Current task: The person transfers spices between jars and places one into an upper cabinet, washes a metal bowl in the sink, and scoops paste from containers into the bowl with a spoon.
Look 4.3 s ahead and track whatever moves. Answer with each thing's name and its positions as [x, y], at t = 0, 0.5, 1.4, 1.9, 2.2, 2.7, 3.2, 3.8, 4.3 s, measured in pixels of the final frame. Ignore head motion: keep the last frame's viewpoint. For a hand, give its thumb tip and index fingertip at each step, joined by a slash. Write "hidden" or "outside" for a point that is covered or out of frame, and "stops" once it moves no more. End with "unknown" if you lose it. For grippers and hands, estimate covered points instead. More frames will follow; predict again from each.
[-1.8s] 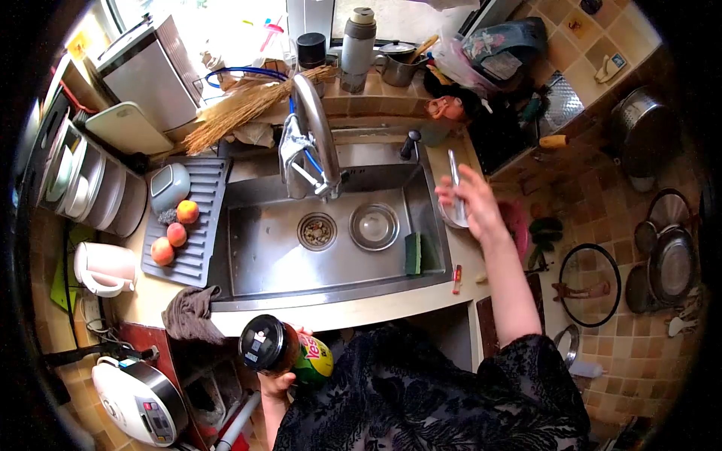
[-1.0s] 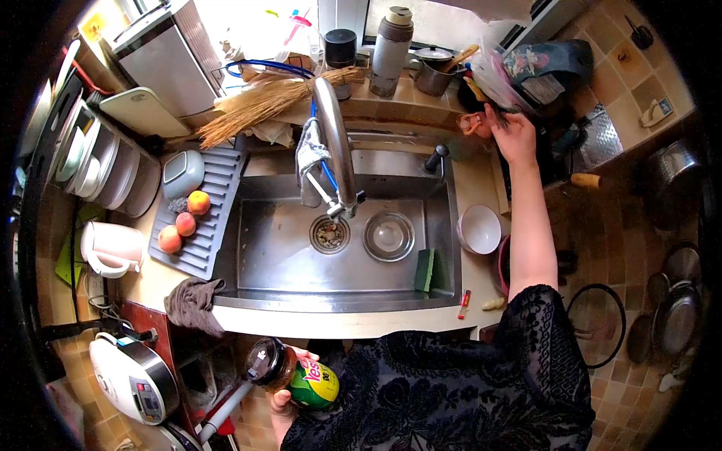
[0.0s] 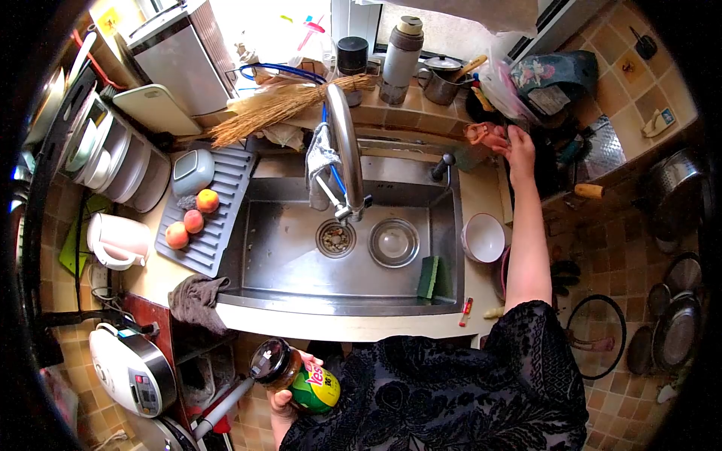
glass paste jar with green and yellow label: [303, 379] [310, 382] [308, 368] [301, 387] [303, 369] [329, 377] [317, 374] [343, 390] outside
black jar lid: [270, 361] [277, 364] [282, 344] [278, 366] [301, 359] [314, 388] [328, 373] [407, 390] outside
left hand: [289, 394]/[298, 352] [296, 397]/[308, 358] [295, 380]/[310, 342] [299, 397]/[298, 354] [329, 381]/[287, 344] [349, 391]/[325, 356] [331, 399]/[306, 351] [344, 382]/[357, 367] outside
right hand: [509, 126]/[507, 124] [513, 116]/[511, 123] [486, 130]/[477, 135] [492, 128]/[486, 128] [333, 330]/[333, 302] [307, 384]/[306, 371] [344, 363]/[304, 345] [446, 377]/[418, 359] outside

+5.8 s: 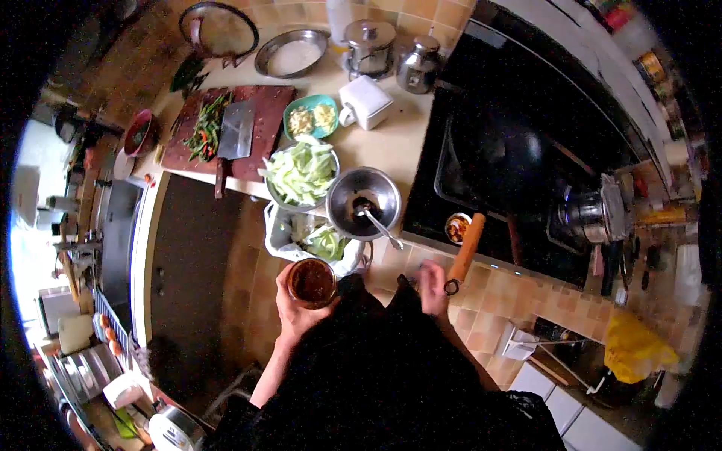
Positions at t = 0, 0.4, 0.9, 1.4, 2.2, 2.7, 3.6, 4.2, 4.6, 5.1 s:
glass paste jar with green and yellow label: [311, 283] [309, 279] [318, 258] [331, 250] [328, 251] [331, 249] [313, 252] [318, 274] [368, 292] [497, 354]
black jar lid: [458, 229] [458, 229] [458, 229] [458, 229] [458, 229] [458, 229] [458, 229] [457, 225] [468, 261] [518, 362]
metal spoon: [380, 227] [373, 225] [369, 236] [350, 257] [360, 262] [363, 262] [372, 219] stops
left hand: [336, 299]/[293, 264] [331, 293]/[289, 259] [333, 277]/[300, 239] [341, 268]/[315, 228] [339, 268]/[312, 229] [341, 265]/[314, 228] [333, 270]/[295, 232] [335, 292]/[305, 249] [371, 317]/[364, 266] [487, 368]/[511, 333]
right hand: [421, 272]/[431, 258] [377, 246]/[384, 229] [386, 267]/[378, 252] [366, 277]/[361, 264] [378, 265]/[365, 263] [384, 263]/[370, 263] [375, 241]/[375, 226] [440, 238]/[477, 219] [458, 260]/[469, 249] [505, 377]/[531, 361]

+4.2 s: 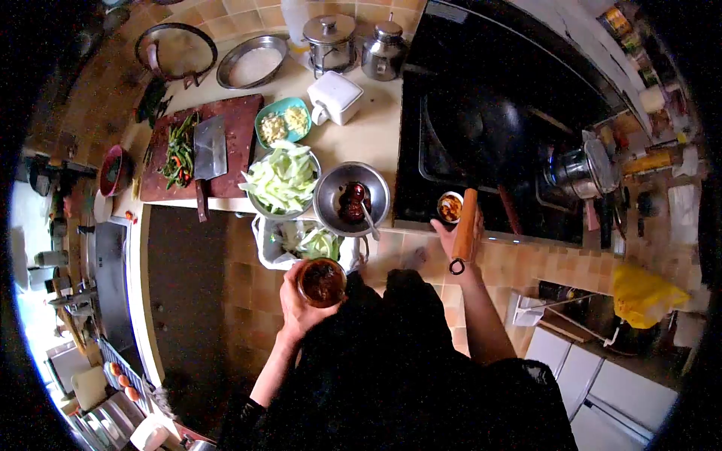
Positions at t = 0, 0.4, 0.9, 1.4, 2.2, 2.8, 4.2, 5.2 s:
glass paste jar with green and yellow label: [322, 283] [376, 292] [514, 327] [560, 357] [609, 292] [610, 269] [596, 264] [564, 277]
black jar lid: [450, 207] [472, 240] [558, 337] [604, 366] [639, 286] [625, 265] [607, 263] [575, 274]
grey cabinet door: hidden hidden [588, 253] [588, 253] [588, 253] hidden [587, 271] [577, 261]
left hand: [342, 298]/[303, 261] [383, 315]/[366, 266] [507, 343]/[524, 304] [551, 373]/[570, 346] [606, 304]/[613, 281] [611, 283]/[610, 253] [594, 276]/[598, 255] [566, 289]/[565, 267]
right hand: [435, 223]/[469, 198] [458, 241]/[466, 228] [527, 348]/[549, 328] [578, 375]/[588, 362] [617, 304]/[627, 279] [605, 260]/[602, 252] [581, 299]/[581, 297] [569, 288]/[569, 285]

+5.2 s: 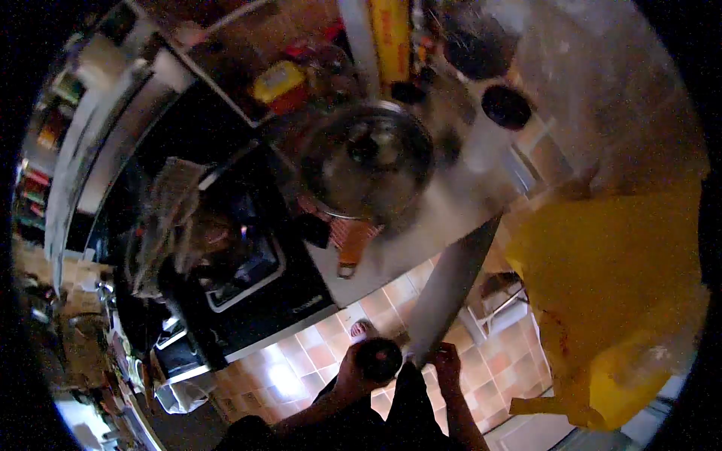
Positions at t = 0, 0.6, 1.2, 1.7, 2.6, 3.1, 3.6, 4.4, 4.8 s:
glass paste jar with green and yellow label: [377, 362] [315, 416] [210, 311] [204, 106] [247, 53] [263, 52] [256, 51] [255, 49] [255, 57]
black jar lid: [379, 359] [302, 421] [195, 290] [204, 83] [244, 40] [259, 41] [253, 39] [251, 36] [251, 43]
left hand: [393, 376]/[377, 342] [332, 431]/[309, 382] [240, 393]/[148, 363] [298, 397]/[276, 388] [270, 404]/[254, 405] [269, 399]/[256, 401] [271, 397]/[259, 396] [279, 403]/[265, 402] [283, 398]/[269, 396]
right hand: [430, 353]/[436, 345] [301, 441]/[324, 392] [211, 336]/[217, 211] [193, 113]/[203, 48] [230, 62]/[255, 19] [245, 61]/[275, 26] [238, 61]/[264, 17] [229, 66]/[265, 32] [249, 83]/[271, 35]

